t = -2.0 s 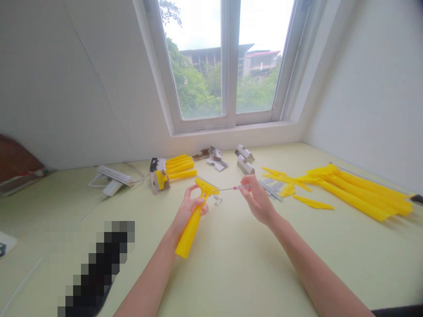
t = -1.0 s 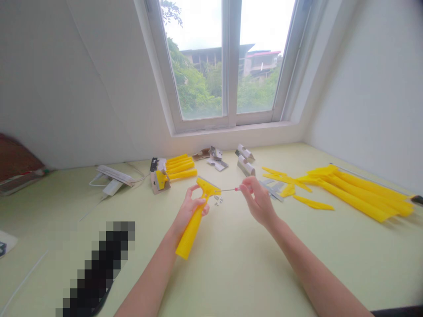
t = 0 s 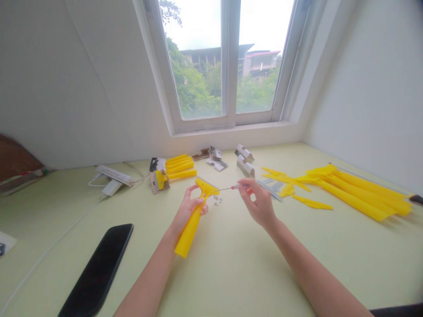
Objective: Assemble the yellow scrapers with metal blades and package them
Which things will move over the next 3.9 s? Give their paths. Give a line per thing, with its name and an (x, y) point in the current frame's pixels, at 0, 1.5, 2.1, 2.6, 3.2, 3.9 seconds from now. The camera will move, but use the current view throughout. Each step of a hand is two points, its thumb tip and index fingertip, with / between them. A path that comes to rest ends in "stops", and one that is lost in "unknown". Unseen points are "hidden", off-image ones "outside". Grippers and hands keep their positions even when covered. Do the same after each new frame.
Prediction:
right hand: (242, 188)/(238, 184) (238, 189)/(240, 189) (239, 187)/(241, 190) (237, 189)/(241, 192) (240, 192)/(242, 195) (209, 210)/(208, 215)

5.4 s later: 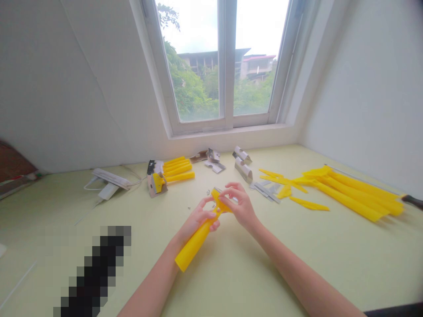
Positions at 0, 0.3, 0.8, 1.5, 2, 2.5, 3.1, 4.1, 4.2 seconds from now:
yellow scraper with metal blade: (203, 232) (204, 231) (203, 228) (196, 224) stops
left hand: (216, 215)/(217, 199) (216, 215)/(218, 199) (213, 211)/(213, 195) (207, 204)/(203, 191) (207, 204)/(203, 191) stops
right hand: (222, 197)/(220, 198) (223, 197)/(221, 198) (232, 193)/(229, 192) (244, 183)/(240, 181) (242, 186)/(236, 184) (241, 187)/(234, 184) (239, 191)/(233, 183) (240, 188)/(234, 188) (239, 191)/(231, 186)

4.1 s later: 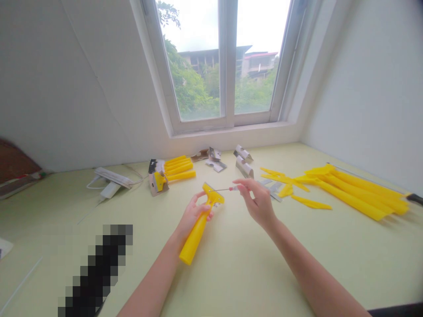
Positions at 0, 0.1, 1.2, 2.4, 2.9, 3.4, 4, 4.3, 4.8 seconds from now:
right hand: (241, 187)/(235, 187) (240, 189)/(232, 185) (239, 187)/(231, 181) (237, 188)/(239, 188) (239, 186)/(233, 187) (237, 187)/(242, 196) (238, 189)/(237, 190) (240, 189)/(235, 180) (239, 188)/(236, 187)

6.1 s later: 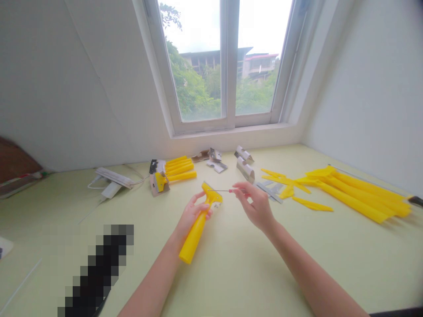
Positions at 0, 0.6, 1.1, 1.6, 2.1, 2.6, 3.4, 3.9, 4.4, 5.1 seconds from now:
yellow scraper with metal blade: (200, 224) (199, 223) (198, 222) (199, 223) (200, 224) (200, 225) (199, 222) (198, 222) (199, 225) (189, 201)
small screwdriver: (231, 191) (230, 191) (229, 191) (231, 191) (232, 193) (233, 192) (240, 182) (235, 195) (240, 195) (240, 195)
folded cardboard packaging sleeve: (245, 169) (245, 169) (245, 169) (245, 169) (245, 169) (245, 169) (245, 169) (245, 169) (245, 167) (234, 185)
left hand: (210, 205)/(206, 191) (211, 205)/(207, 191) (209, 204)/(205, 191) (211, 205)/(207, 192) (211, 205)/(208, 193) (210, 205)/(206, 192) (207, 202)/(203, 191) (205, 201)/(203, 190) (200, 198)/(202, 196) (176, 191)/(177, 182)
right hand: (236, 191)/(234, 190) (234, 192)/(235, 193) (234, 193)/(230, 189) (235, 192)/(236, 192) (233, 193)/(238, 195) (234, 193)/(234, 194) (242, 186)/(238, 182) (241, 187)/(237, 184) (253, 170)/(250, 166) (233, 200)/(231, 193)

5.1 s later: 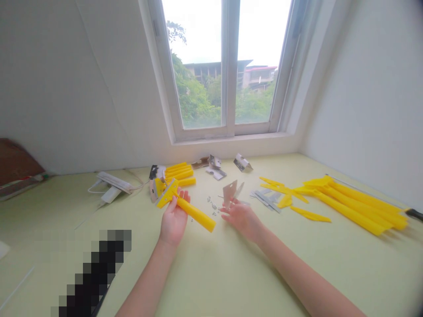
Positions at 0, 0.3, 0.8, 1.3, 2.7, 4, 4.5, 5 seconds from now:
yellow scraper with metal blade: (188, 208) (187, 207) (188, 208) (187, 207) (206, 204) (218, 211) (200, 186) (178, 182)
folded cardboard packaging sleeve: (231, 193) (229, 191) (221, 211) (219, 199) (218, 209) (204, 209) (184, 196) (162, 184)
left hand: (176, 197)/(177, 188) (174, 197)/(177, 187) (175, 197)/(178, 187) (173, 197)/(177, 187) (205, 205)/(206, 194) (196, 200)/(205, 198) (186, 194)/(184, 188) (164, 184)/(162, 180)
right hand: (231, 208)/(229, 201) (231, 207)/(229, 207) (240, 208)/(228, 199) (235, 201)/(225, 193) (228, 208)/(232, 186) (236, 220)/(215, 207) (236, 206)/(222, 196) (234, 209)/(223, 207)

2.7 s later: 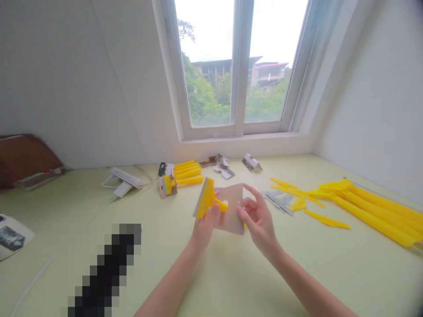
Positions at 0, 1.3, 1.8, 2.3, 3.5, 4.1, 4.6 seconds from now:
yellow scraper with metal blade: (215, 203) (227, 211) (209, 185) (187, 180) (186, 186) stops
folded cardboard packaging sleeve: (231, 209) (215, 207) (193, 194) (170, 181) (167, 190) stops
left hand: (215, 204)/(215, 193) (206, 198)/(214, 197) (195, 192)/(193, 186) (173, 181)/(171, 177) (124, 255)/(124, 249) (245, 212)/(243, 200) (234, 207)/(237, 199)
right hand: (239, 208)/(243, 186) (246, 221)/(225, 207) (246, 207)/(232, 196) (244, 210)/(232, 207) (244, 212)/(234, 211) (278, 194)/(272, 189) (322, 203)/(318, 196)

